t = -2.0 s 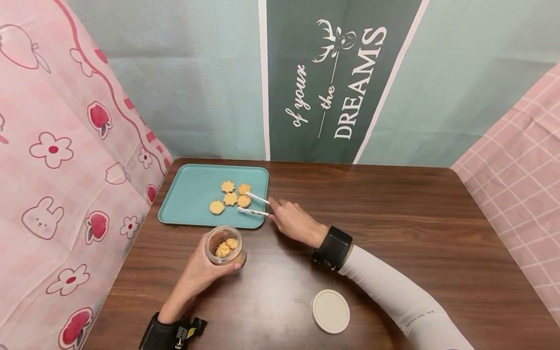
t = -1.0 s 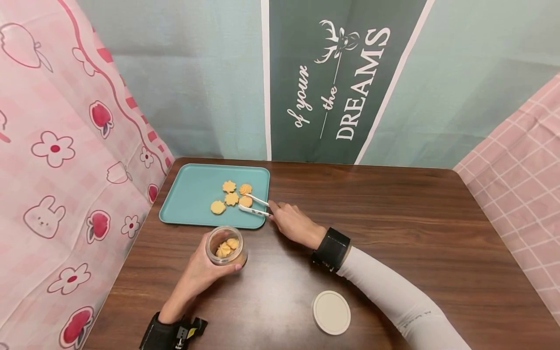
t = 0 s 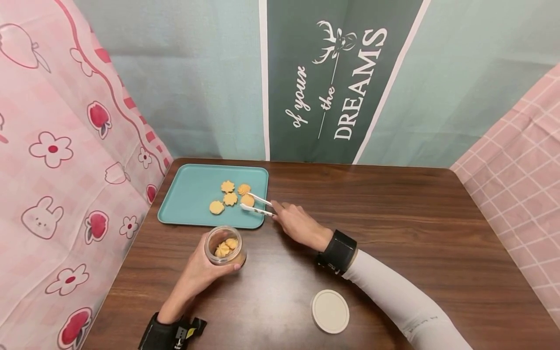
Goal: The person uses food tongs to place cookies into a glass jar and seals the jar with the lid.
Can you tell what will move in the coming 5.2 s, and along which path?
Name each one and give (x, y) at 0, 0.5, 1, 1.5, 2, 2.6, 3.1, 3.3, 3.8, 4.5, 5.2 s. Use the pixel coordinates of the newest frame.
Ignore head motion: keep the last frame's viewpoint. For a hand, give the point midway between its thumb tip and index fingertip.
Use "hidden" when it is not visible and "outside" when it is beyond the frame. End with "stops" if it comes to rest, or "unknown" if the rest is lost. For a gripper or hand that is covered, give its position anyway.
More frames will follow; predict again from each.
white food tongs: (261, 205) (261, 203) (259, 203) (258, 205) (254, 216) (248, 231) (248, 230) (248, 227) (255, 212) (264, 196) (266, 194)
round golden cookie: (248, 200) (247, 198) (244, 198) (243, 199) (236, 212) (227, 229) (225, 247) stops
right hand: (277, 213) (277, 209) (277, 209) (279, 211) (275, 223) (270, 236) (269, 235) (270, 232) (276, 216) (283, 200) (282, 198)

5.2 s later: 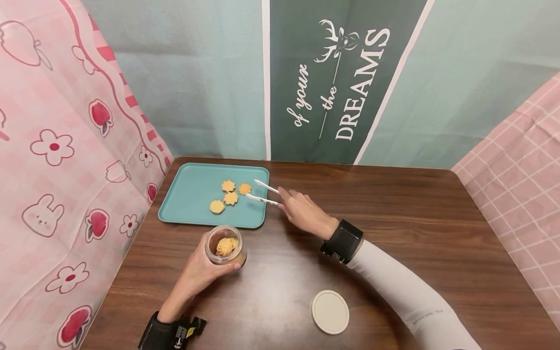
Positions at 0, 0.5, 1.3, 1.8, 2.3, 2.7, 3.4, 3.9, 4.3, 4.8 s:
right hand: (283, 198) (280, 198) (274, 199) (271, 199) (271, 200) (276, 202) (283, 203) (285, 205) stops

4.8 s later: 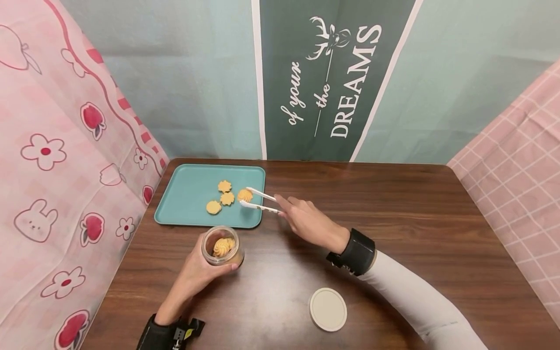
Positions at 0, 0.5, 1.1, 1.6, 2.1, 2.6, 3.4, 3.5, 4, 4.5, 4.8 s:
white food tongs: (262, 200) (256, 211) (248, 227) (244, 235) (243, 228) (246, 215) (245, 211) (244, 211) (238, 210) (236, 208) (234, 208)
orange swirl cookie: (245, 196) (237, 206) (225, 225) (221, 234) (227, 241) stops
right hand: (282, 207) (277, 216) (270, 231) (266, 237) (266, 232) (266, 219) (263, 216) (262, 215) (257, 213) (253, 211) (250, 211)

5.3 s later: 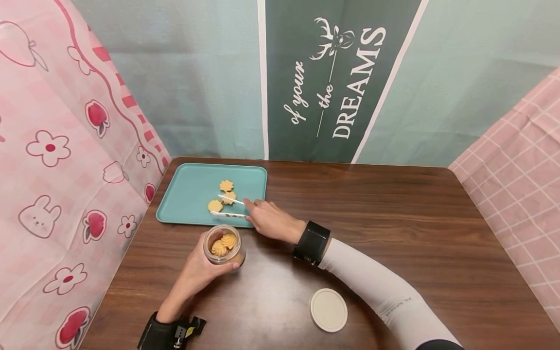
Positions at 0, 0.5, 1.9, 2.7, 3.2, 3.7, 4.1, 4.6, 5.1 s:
white food tongs: (233, 207) (228, 206) (231, 204) (239, 200) (240, 205) (242, 213) (243, 223) (243, 234) (242, 232)
round pale yellow cookie: (215, 206) (216, 205) (218, 201) (225, 197) (224, 201) (224, 210) (225, 220) (224, 233) hidden
right hand: (248, 210) (243, 208) (247, 210) (257, 206) (260, 211) (263, 218) (265, 227) (265, 237) (264, 235)

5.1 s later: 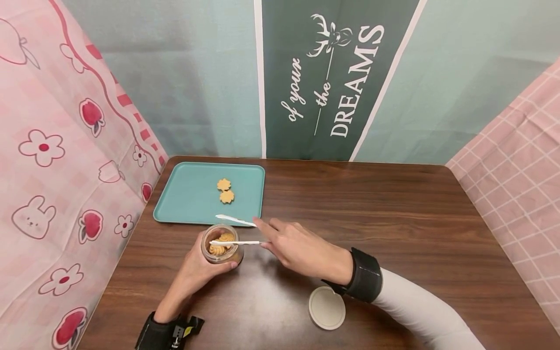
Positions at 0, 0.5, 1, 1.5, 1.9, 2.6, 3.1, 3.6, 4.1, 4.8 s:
white food tongs: (239, 231) (241, 221) (246, 208) (247, 205) (247, 204) (246, 203) (244, 200) stops
right hand: (261, 235) (261, 225) (265, 213) (264, 210) (263, 211) (261, 210) (259, 207) (257, 207) stops

